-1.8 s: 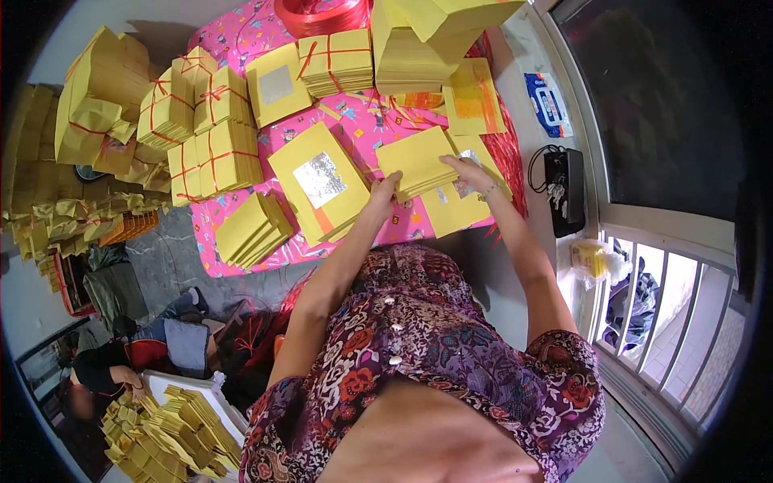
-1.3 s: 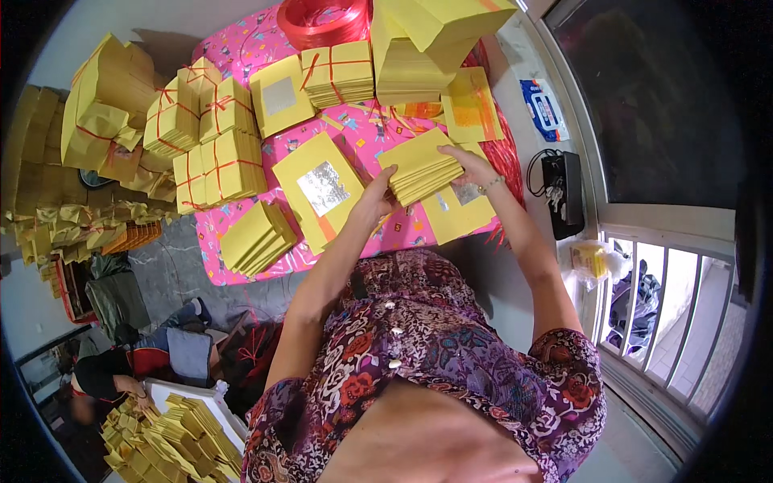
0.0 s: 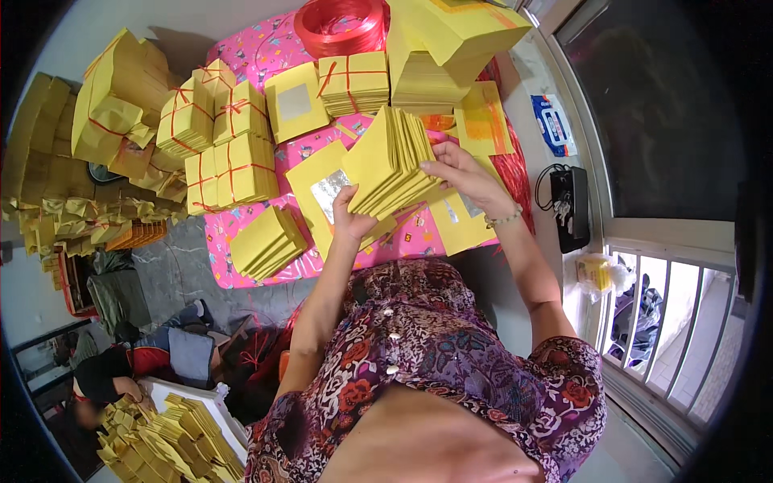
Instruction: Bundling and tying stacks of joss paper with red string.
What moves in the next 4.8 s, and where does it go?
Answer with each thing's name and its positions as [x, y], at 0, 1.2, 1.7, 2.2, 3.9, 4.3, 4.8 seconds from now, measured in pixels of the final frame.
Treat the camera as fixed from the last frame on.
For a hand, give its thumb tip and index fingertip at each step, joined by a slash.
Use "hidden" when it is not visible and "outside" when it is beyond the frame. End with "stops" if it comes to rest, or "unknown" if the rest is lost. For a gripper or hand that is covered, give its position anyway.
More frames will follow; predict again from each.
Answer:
stack of folded yellow joss paper: [389, 163] [436, 180] stops
left hand: [352, 186]/[374, 173] [423, 181]/[401, 164] [369, 235]/[361, 211] [350, 248]/[344, 228] [348, 253]/[344, 243] stops
right hand: [425, 164]/[424, 160] [459, 188]/[454, 183] [454, 192]/[457, 182] [378, 231]/[370, 218] [363, 209]/[369, 201] [378, 219]/[369, 222] [378, 227]/[370, 224]

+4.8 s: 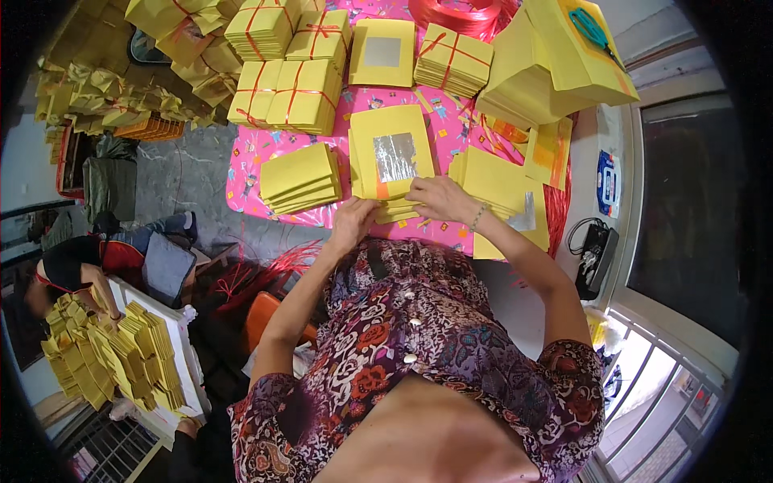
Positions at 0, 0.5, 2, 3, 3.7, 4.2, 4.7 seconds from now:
left hand: [375, 214]/[377, 207] [372, 210]/[370, 206] [374, 188]/[358, 156] [392, 172]/[367, 140] [396, 171]/[370, 138] [403, 169]/[377, 136] [382, 166]/[358, 144]
right hand: [419, 205]/[413, 199] [414, 201]/[415, 197] [427, 190]/[438, 166] [426, 188]/[439, 166] [426, 189]/[441, 167] [421, 179]/[429, 175] [431, 161]/[434, 154]

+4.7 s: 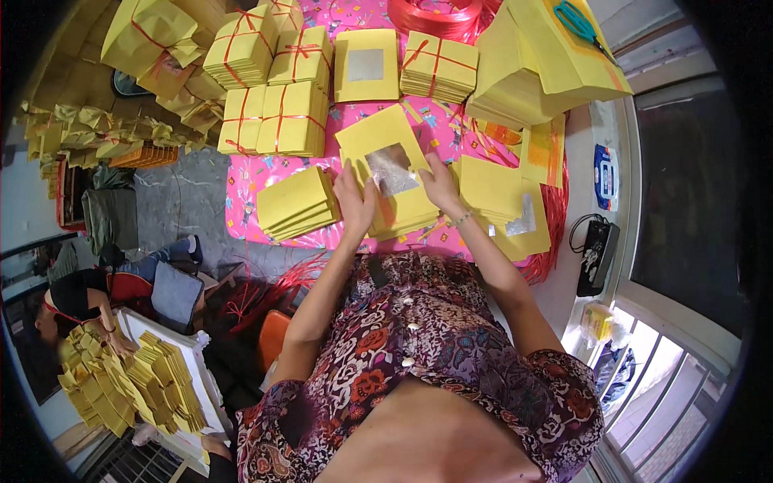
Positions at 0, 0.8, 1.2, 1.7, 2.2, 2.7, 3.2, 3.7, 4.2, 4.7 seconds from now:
yellow joss paper sheets with silver foil: [389, 169] [391, 163] [393, 163] [394, 170] [389, 185] [386, 165] stops
left hand: [371, 181]/[345, 162] [376, 186]/[370, 172] [376, 184]/[373, 175] [378, 187]/[376, 177] [372, 205]/[377, 195] [342, 207]/[357, 206] [408, 220]/[406, 185] [409, 224]/[407, 187] stops
right hand: [419, 170]/[422, 162] [420, 186]/[422, 160] [421, 183]/[424, 159] [424, 180]/[423, 159] [441, 195]/[429, 175] [421, 189]/[434, 191] [420, 187]/[429, 184] [396, 163]/[396, 148] stops

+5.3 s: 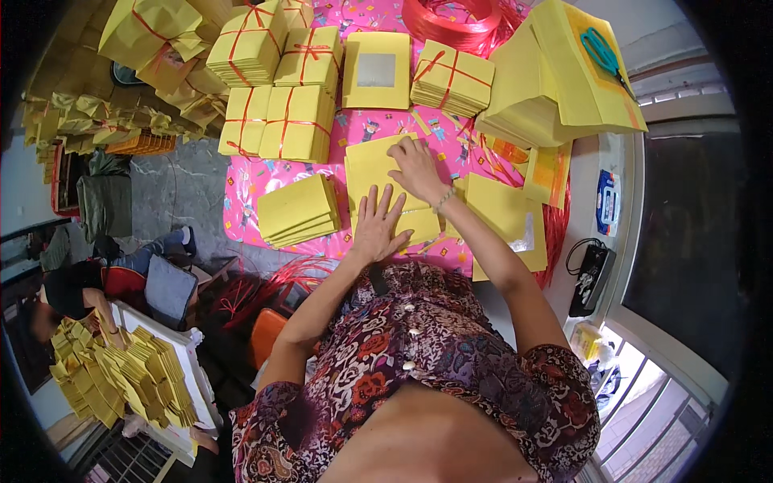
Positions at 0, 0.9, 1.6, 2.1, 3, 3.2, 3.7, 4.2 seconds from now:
stack of folded yellow joss paper: [496, 204] [496, 204] [496, 204] [496, 204] [478, 212] [479, 213] [482, 212] [480, 191]
yellow joss paper sheets with silver foil: [384, 173] [384, 170] [382, 163] [459, 172] [472, 203] hidden hidden hidden
left hand: [410, 232]/[403, 195] [394, 229]/[383, 192] [351, 174]/[323, 153] [436, 175]/[431, 149] [459, 206]/[457, 206] [459, 207]/[458, 208] [464, 205]/[463, 206] [451, 183]/[446, 182]
right hand: [392, 172]/[393, 159] [399, 212]/[406, 199] [402, 199]/[404, 193] [483, 185]/[498, 165] [494, 214]/[488, 217] [493, 215]/[486, 219] [501, 210]/[494, 213] [492, 227]/[494, 196]

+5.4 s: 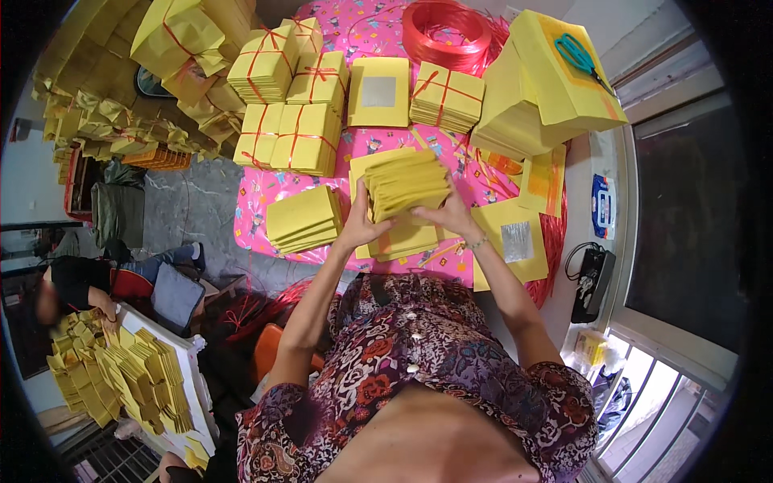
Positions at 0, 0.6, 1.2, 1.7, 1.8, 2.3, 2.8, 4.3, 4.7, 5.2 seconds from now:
stack of folded yellow joss paper: [406, 184] [399, 200] [401, 197] [400, 193] [397, 194] [399, 192] [400, 192] [402, 191] [401, 188] [399, 200]
left hand: [397, 223]/[369, 171] [389, 220]/[360, 178] [376, 191]/[368, 169] [369, 186]/[361, 163] [355, 188]/[351, 166] [374, 199]/[357, 172] [378, 189]/[360, 169] [380, 203]/[365, 173] [389, 229]/[362, 165] [384, 196]/[366, 193]
right hand: [412, 215]/[432, 161] [403, 231]/[423, 177] [400, 234]/[422, 179] [401, 228]/[418, 182] [401, 227]/[420, 179] [402, 227]/[419, 182] [402, 227]/[419, 183] [402, 226]/[418, 185] [399, 220]/[420, 174] [397, 186]/[398, 181]

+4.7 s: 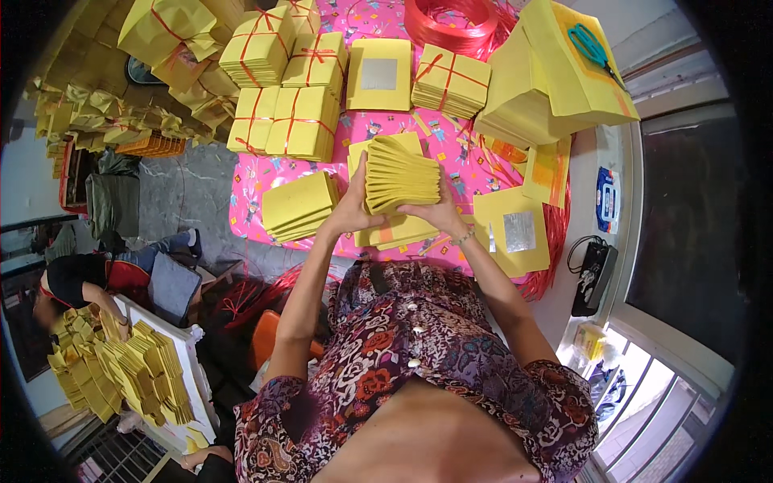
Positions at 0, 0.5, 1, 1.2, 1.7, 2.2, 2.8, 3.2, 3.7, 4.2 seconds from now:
stack of folded yellow joss paper: [402, 175] [400, 187] [397, 185] stops
stack of folded yellow joss paper: [300, 205] [300, 205] [300, 205] [300, 205] [300, 205] [300, 206] [306, 205] [300, 207] [333, 181] [417, 171]
left hand: [389, 217]/[361, 150] [384, 182]/[365, 179] [383, 179]/[365, 167] [380, 180]/[362, 166] [375, 198]/[361, 192] [293, 209]/[307, 204] [304, 209]/[314, 206] [299, 211]/[305, 204] [336, 205]/[313, 165] [407, 202]/[391, 149]
right hand: [400, 207]/[421, 160] [398, 172]/[398, 166] [405, 183]/[421, 162] [402, 184]/[424, 158] [400, 190]/[398, 163] [409, 185]/[409, 160] [412, 185]/[415, 162] [416, 180]/[420, 157] [406, 186]/[414, 120] [420, 196]/[446, 139]

